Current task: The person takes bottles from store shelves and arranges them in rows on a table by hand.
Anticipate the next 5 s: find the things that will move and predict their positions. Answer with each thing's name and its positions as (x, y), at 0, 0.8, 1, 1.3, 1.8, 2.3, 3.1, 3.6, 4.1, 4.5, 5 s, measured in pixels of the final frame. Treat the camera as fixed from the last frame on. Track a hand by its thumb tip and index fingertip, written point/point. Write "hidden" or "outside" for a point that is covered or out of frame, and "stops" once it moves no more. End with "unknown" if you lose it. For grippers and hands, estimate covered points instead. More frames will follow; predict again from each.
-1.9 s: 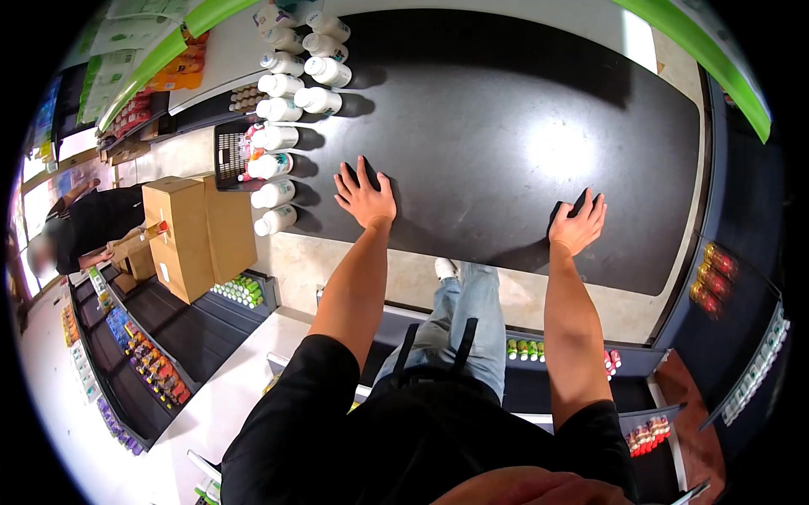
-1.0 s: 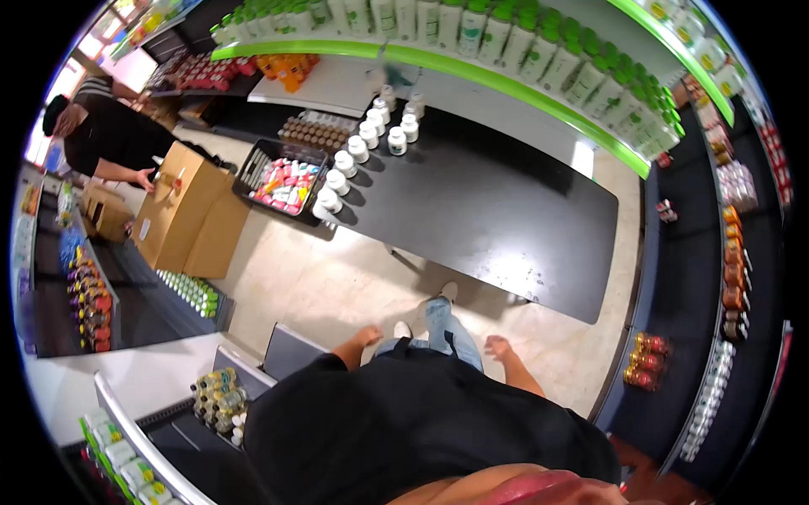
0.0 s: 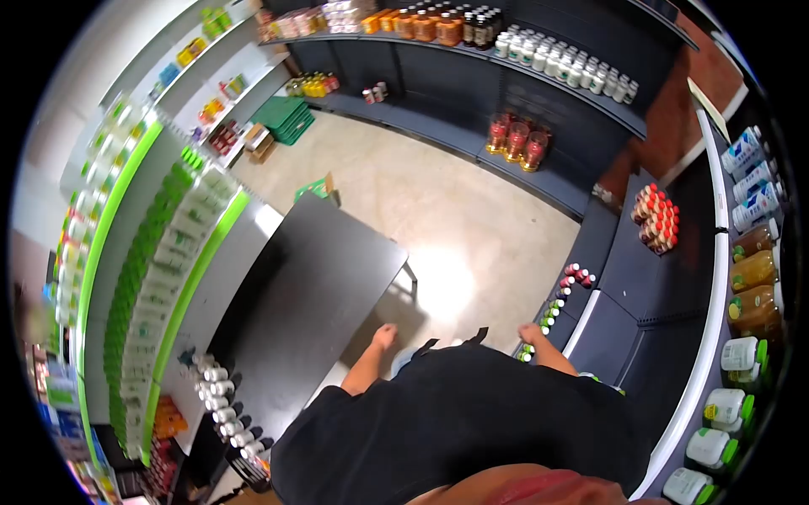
white plastic bottle with teal label: (598, 81) (598, 81) (598, 81) (598, 81) (598, 81) (601, 82) (573, 96) (552, 149) (525, 193) (472, 246) (433, 355)
left hand: (396, 331)/(398, 332) (446, 246)/(450, 244) (492, 181)/(491, 185) (542, 154)/(542, 156) (590, 103)/(589, 101) (600, 87)/(593, 76) (584, 98)/(571, 93) (568, 146)/(549, 148) (542, 192)/(521, 200) (491, 238)/(472, 252) (450, 352)/(436, 366)
right hand: (516, 332)/(517, 333) (551, 250)/(547, 251) (576, 235)/(574, 235) (575, 261)/(573, 266) (612, 88)/(613, 87) (598, 74)/(603, 73) (578, 86)/(573, 79) (569, 135)/(559, 130) (545, 180)/(530, 179) (488, 228)/(471, 232) (437, 352)/(421, 355)

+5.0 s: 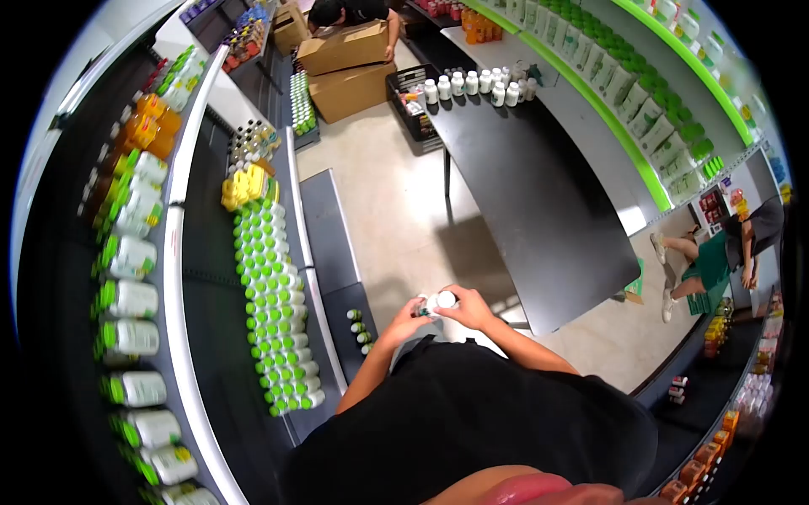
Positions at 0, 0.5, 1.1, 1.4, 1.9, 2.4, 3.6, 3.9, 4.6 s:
white plastic bottle with teal label: (437, 304) (434, 217) (455, 140) (466, 128) (478, 101) (486, 93) (486, 96) (486, 96) hidden
left hand: (430, 320)/(426, 299) (421, 220)/(429, 204) (447, 138)/(448, 129) (458, 117)/(462, 114) (471, 92)/(476, 92) (479, 84)/(482, 83) (484, 181)/(485, 186) (467, 184)/(467, 182) (493, 347)/(496, 346)
right hand: (439, 311)/(445, 296) (433, 210)/(440, 198) (460, 124)/(466, 121) (468, 114)/(475, 113) (477, 90)/(484, 90) (484, 80)/(491, 80) (365, 262)/(365, 262) (359, 261)/(360, 261) (379, 391)/(381, 391)

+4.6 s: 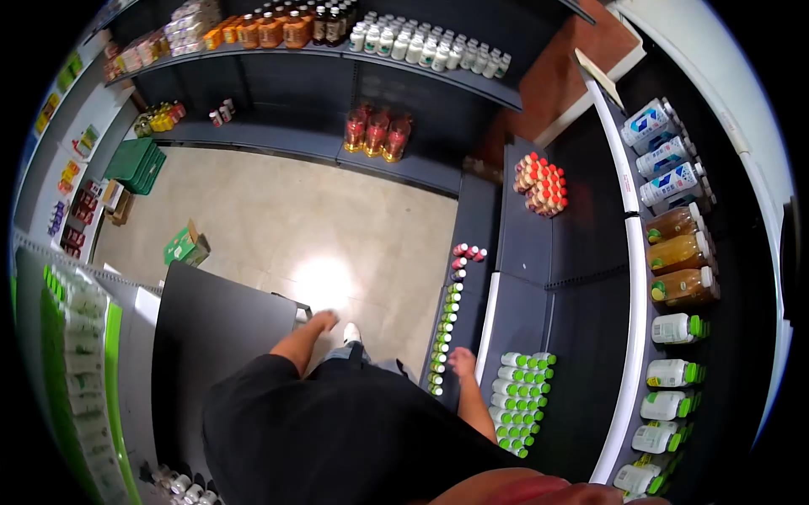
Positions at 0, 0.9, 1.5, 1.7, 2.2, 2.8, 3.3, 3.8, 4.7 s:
white plastic bottle with teal label: (490, 67) (490, 67) (490, 67) (490, 67) (492, 64) (490, 72) (481, 71) (453, 83) (350, 160)
left hand: (337, 325)/(333, 322) (371, 210)/(368, 215) (387, 148)/(387, 151) (394, 142)/(394, 145) (393, 147)/(394, 151) (483, 64)/(482, 64) (491, 60)/(492, 59) (460, 67)/(459, 63) (352, 145)/(344, 153)
right hand: (456, 349)/(454, 348) (488, 214)/(485, 215) (459, 126)/(457, 125) (484, 77)/(481, 74) (492, 55)/(497, 51) (488, 62)/(492, 60) (474, 71)/(475, 69) (442, 80)/(442, 74) (359, 153)/(349, 163)

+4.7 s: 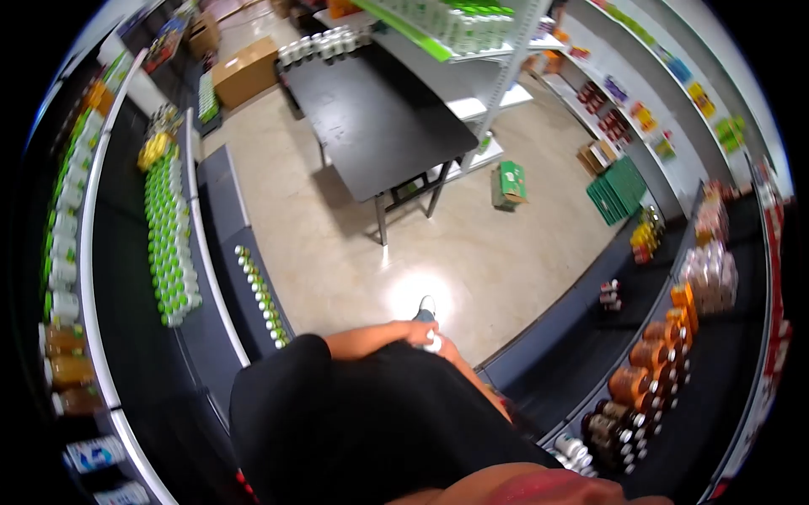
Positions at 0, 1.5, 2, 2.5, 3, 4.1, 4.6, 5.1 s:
white plastic bottle with teal label: (432, 341) (297, 216) (262, 151) (276, 116) (302, 55) (310, 45) stops
left hand: (433, 343)/(435, 332) (287, 210)/(287, 213) (257, 144)/(256, 148) (273, 106)/(269, 109) (300, 48)/(300, 47) (285, 62)/(290, 62) (266, 71)/(265, 76) (270, 59)/(272, 60)
right hand: (426, 350)/(427, 335) (297, 217)/(293, 212) (265, 149)/(260, 149) (276, 116)/(275, 113) (299, 59)/(306, 52) outside outside outside

